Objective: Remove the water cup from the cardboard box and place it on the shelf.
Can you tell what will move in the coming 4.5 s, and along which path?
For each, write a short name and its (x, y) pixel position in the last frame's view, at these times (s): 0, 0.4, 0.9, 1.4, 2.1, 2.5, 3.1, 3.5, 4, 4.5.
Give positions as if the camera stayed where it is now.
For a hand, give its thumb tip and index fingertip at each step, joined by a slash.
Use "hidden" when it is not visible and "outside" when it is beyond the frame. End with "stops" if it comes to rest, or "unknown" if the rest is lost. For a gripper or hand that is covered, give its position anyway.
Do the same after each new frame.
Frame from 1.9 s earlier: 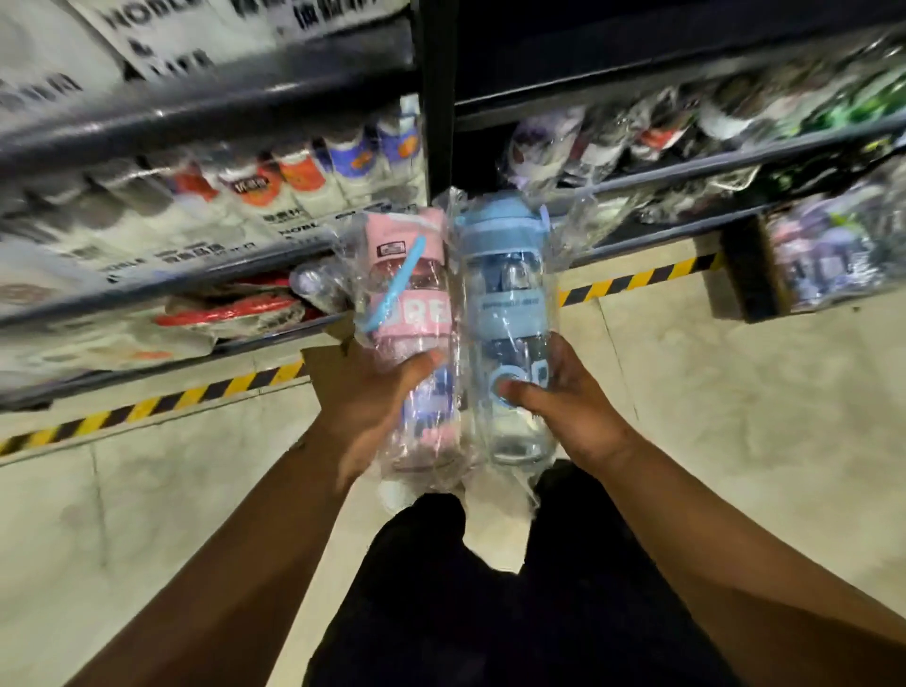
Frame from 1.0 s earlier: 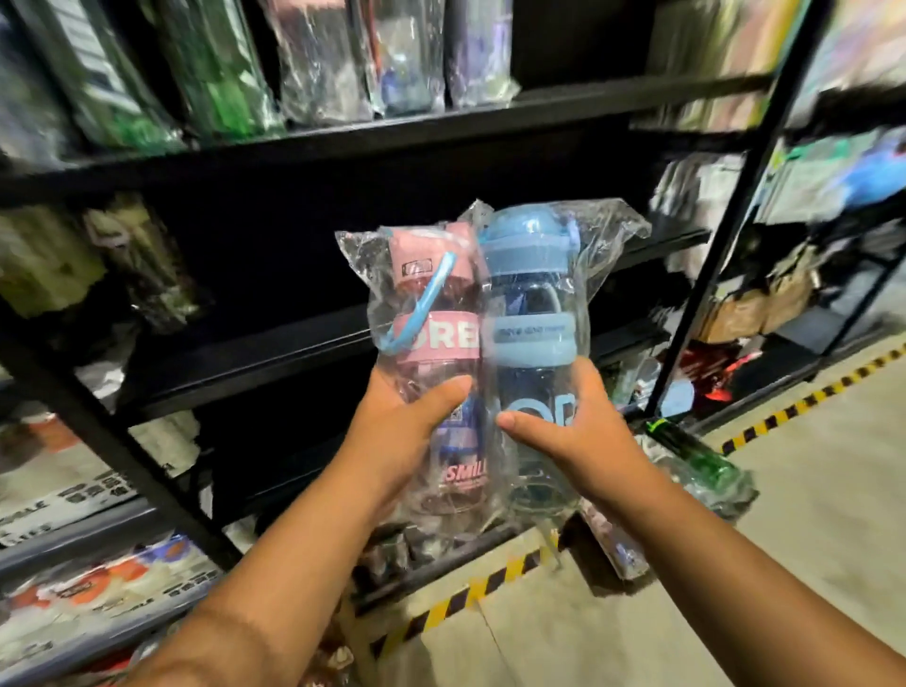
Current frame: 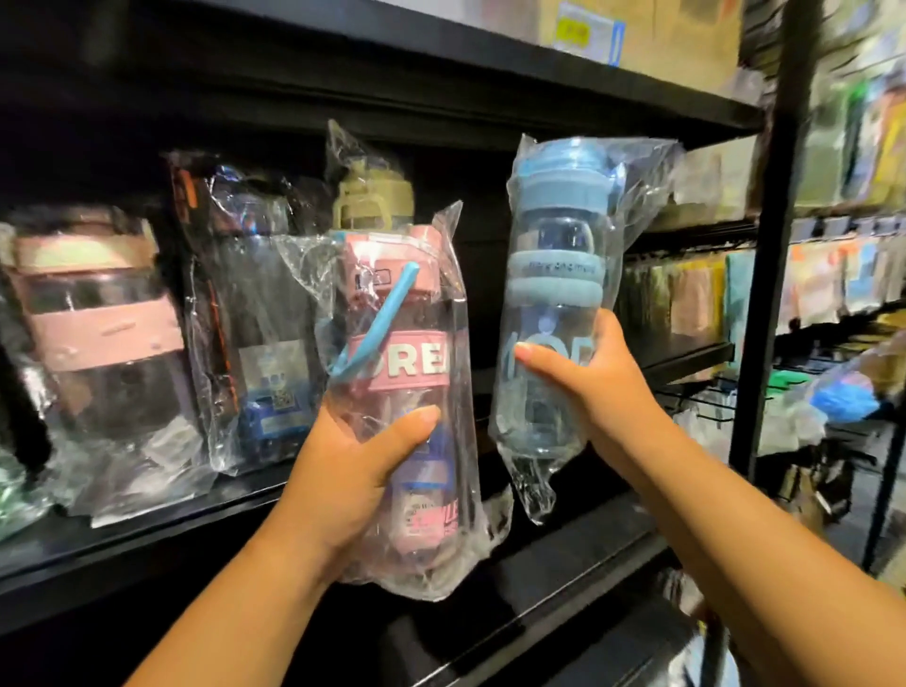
pink bottle with blue handle: (403, 397) (436, 365) (477, 359) (564, 316) (656, 255) (573, 287) (565, 289) (561, 289) hidden hidden
blue bottle with lettering: (555, 300) (490, 295) (478, 300) (473, 296) (468, 291) (468, 291) (468, 291) (468, 291) hidden hidden
left hand: (436, 422)/(412, 371) (447, 394)/(404, 346) (483, 387)/(419, 347) (549, 348)/(502, 304) (590, 326)/(563, 309) (536, 402)/(518, 398) (535, 399)/(510, 396) (529, 499)/(501, 450) outside unknown
right hand: (518, 355)/(555, 310) (461, 333)/(499, 290) (470, 342)/(485, 303) (589, 320)/(562, 287) (596, 316)/(602, 277) (540, 344)/(556, 300) (537, 345)/(562, 306) (553, 454)/(564, 398) outside unknown

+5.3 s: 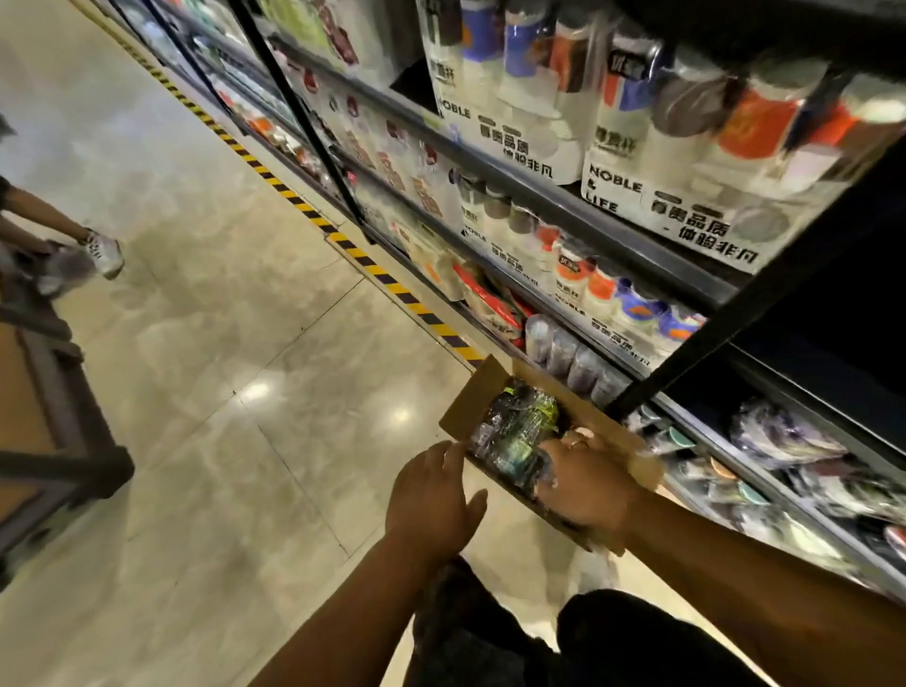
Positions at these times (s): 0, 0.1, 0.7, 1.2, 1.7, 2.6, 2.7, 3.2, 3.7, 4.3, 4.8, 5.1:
lime green bottle: (527, 433) (527, 433) (527, 433) (531, 437) (511, 435) (457, 404) (455, 406) (453, 408) (466, 374) (627, 606) hidden hidden
black bottle with green latch: (495, 421) (495, 421) (495, 421) (495, 421) (495, 421) (498, 416) (500, 417) (489, 413) (515, 403) outside hidden hidden
left hand: (485, 484)/(464, 434) (474, 458)/(463, 414) (477, 420)/(486, 396) (467, 448)/(472, 428) (480, 433)/(478, 424) (465, 406)/(456, 404) (462, 409)/(454, 406) (461, 409)/(450, 407) (470, 378)/(471, 372) outside/(651, 575) unknown
right hand: (532, 483)/(540, 443) (525, 465)/(538, 433) (495, 429)/(523, 425) (501, 445)/(547, 449) (504, 434)/(503, 446) (483, 410)/(511, 425) (481, 411)/(513, 426) (473, 406)/(473, 419) (475, 402)/(504, 412) outside unknown

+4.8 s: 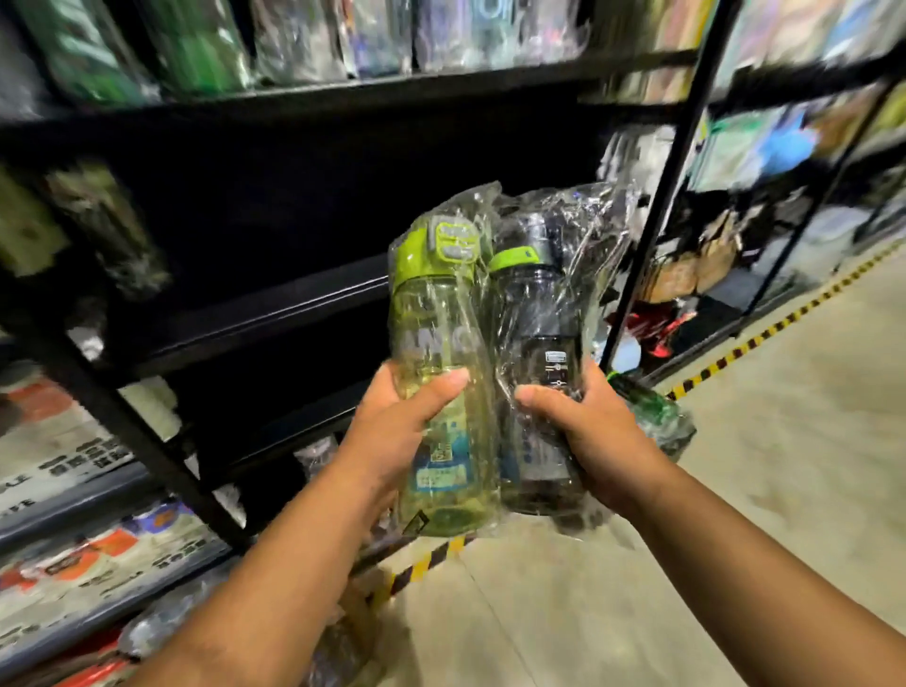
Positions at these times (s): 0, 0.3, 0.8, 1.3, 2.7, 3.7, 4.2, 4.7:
lime green bottle: (443, 373) (530, 162) (557, 11) outside outside outside stops
black bottle with green latch: (537, 364) (602, 193) (618, 61) outside hidden outside stops
left hand: (478, 372)/(447, 350) (546, 189)/(516, 183) (570, 32)/(550, 38) outside outside (604, 73)/(592, 70) (599, 76)/(586, 70) (558, 185)/(544, 141)
right hand: (518, 388)/(536, 347) (575, 210)/(598, 190) (600, 45)/(639, 34) outside outside outside outside (575, 173)/(588, 135)

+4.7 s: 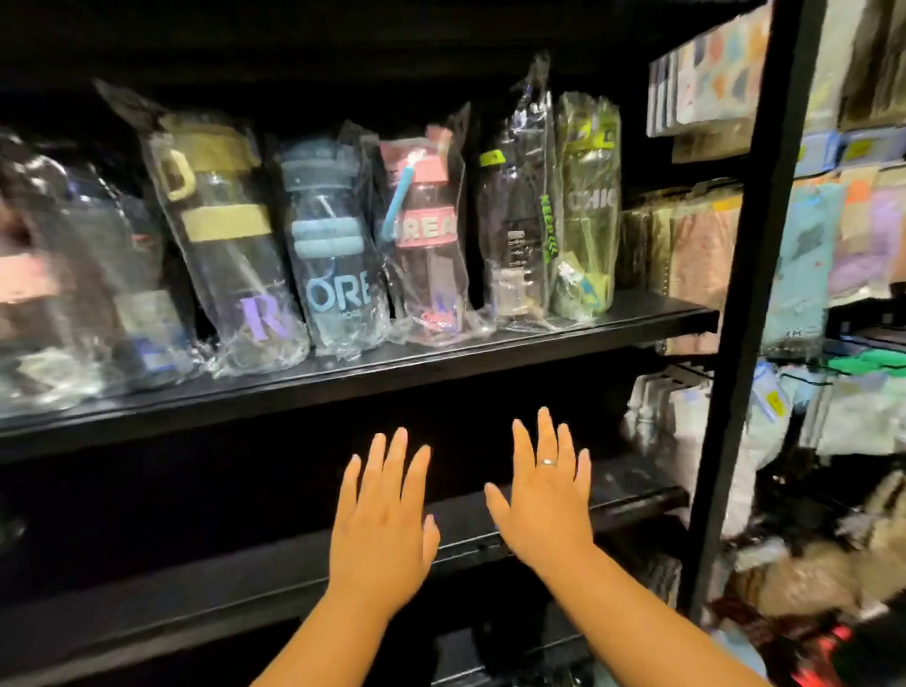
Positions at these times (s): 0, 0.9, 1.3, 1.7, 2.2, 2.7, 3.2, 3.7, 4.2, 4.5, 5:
right hand: (481, 499)/(515, 433) outside outside outside outside outside outside outside outside outside outside

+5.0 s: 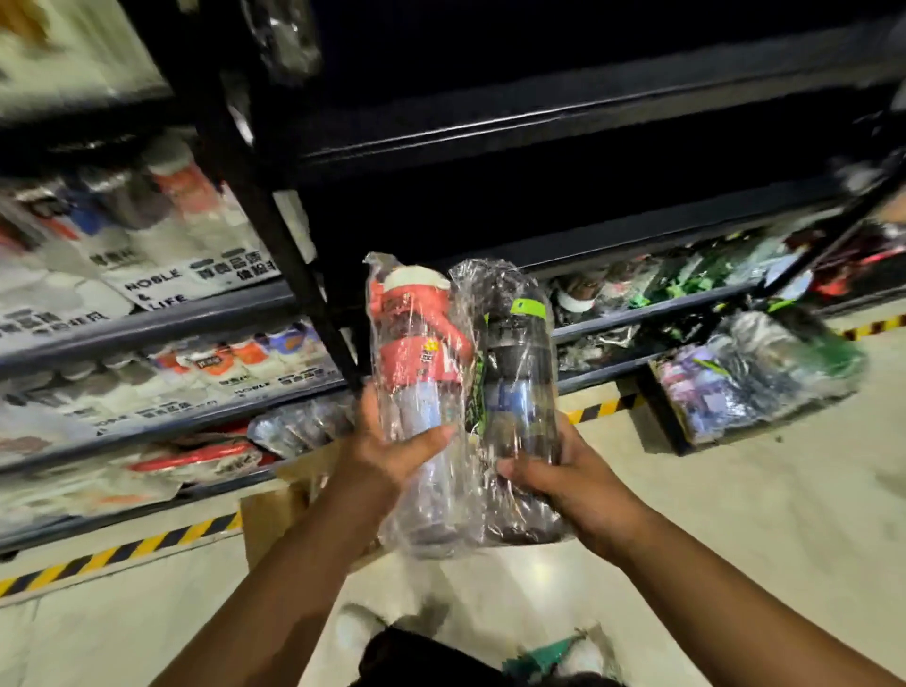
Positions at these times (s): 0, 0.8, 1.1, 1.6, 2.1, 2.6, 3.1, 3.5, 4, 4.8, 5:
dark bottle with green latch and blue label: (517, 411) outside outside outside outside outside outside stops
red bottle with white cap: (425, 404) outside outside outside outside outside outside outside outside outside outside
left hand: (462, 426)/(391, 367) outside outside outside outside outside outside outside (896, 45)/(837, 56) (873, 54)/(822, 62) (899, 42)/(833, 50)
right hand: (500, 477)/(508, 421) outside outside outside outside outside outside outside outside outside outside

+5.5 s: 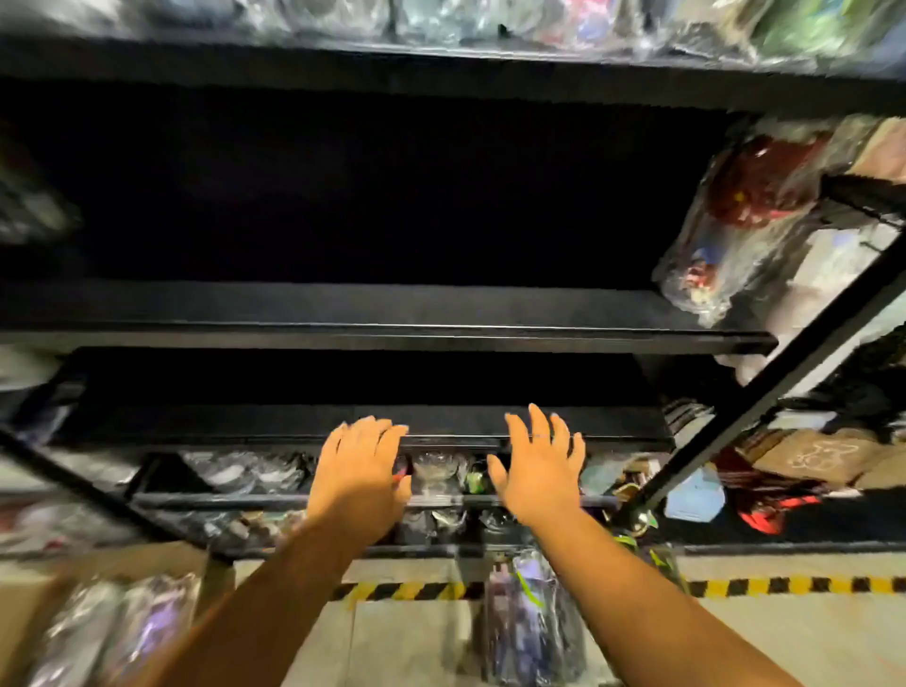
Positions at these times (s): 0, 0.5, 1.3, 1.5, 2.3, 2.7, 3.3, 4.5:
clear bottle with white lid: (78, 630) (78, 630) (78, 630) (78, 630) (78, 630) (83, 637) (63, 637) outside
purple bottle with strap: (156, 620) (156, 620) (156, 620) (156, 620) (156, 620) (156, 620) (153, 632) outside
left hand: (393, 491)/(386, 452) outside outside outside (48, 664)/(33, 646) (88, 664)/(59, 643) (59, 664)/(48, 641) outside
right hand: (480, 459)/(502, 416) outside/(91, 665) outside outside (67, 673)/(98, 638) (112, 672)/(149, 642) (125, 654)/(168, 632) outside

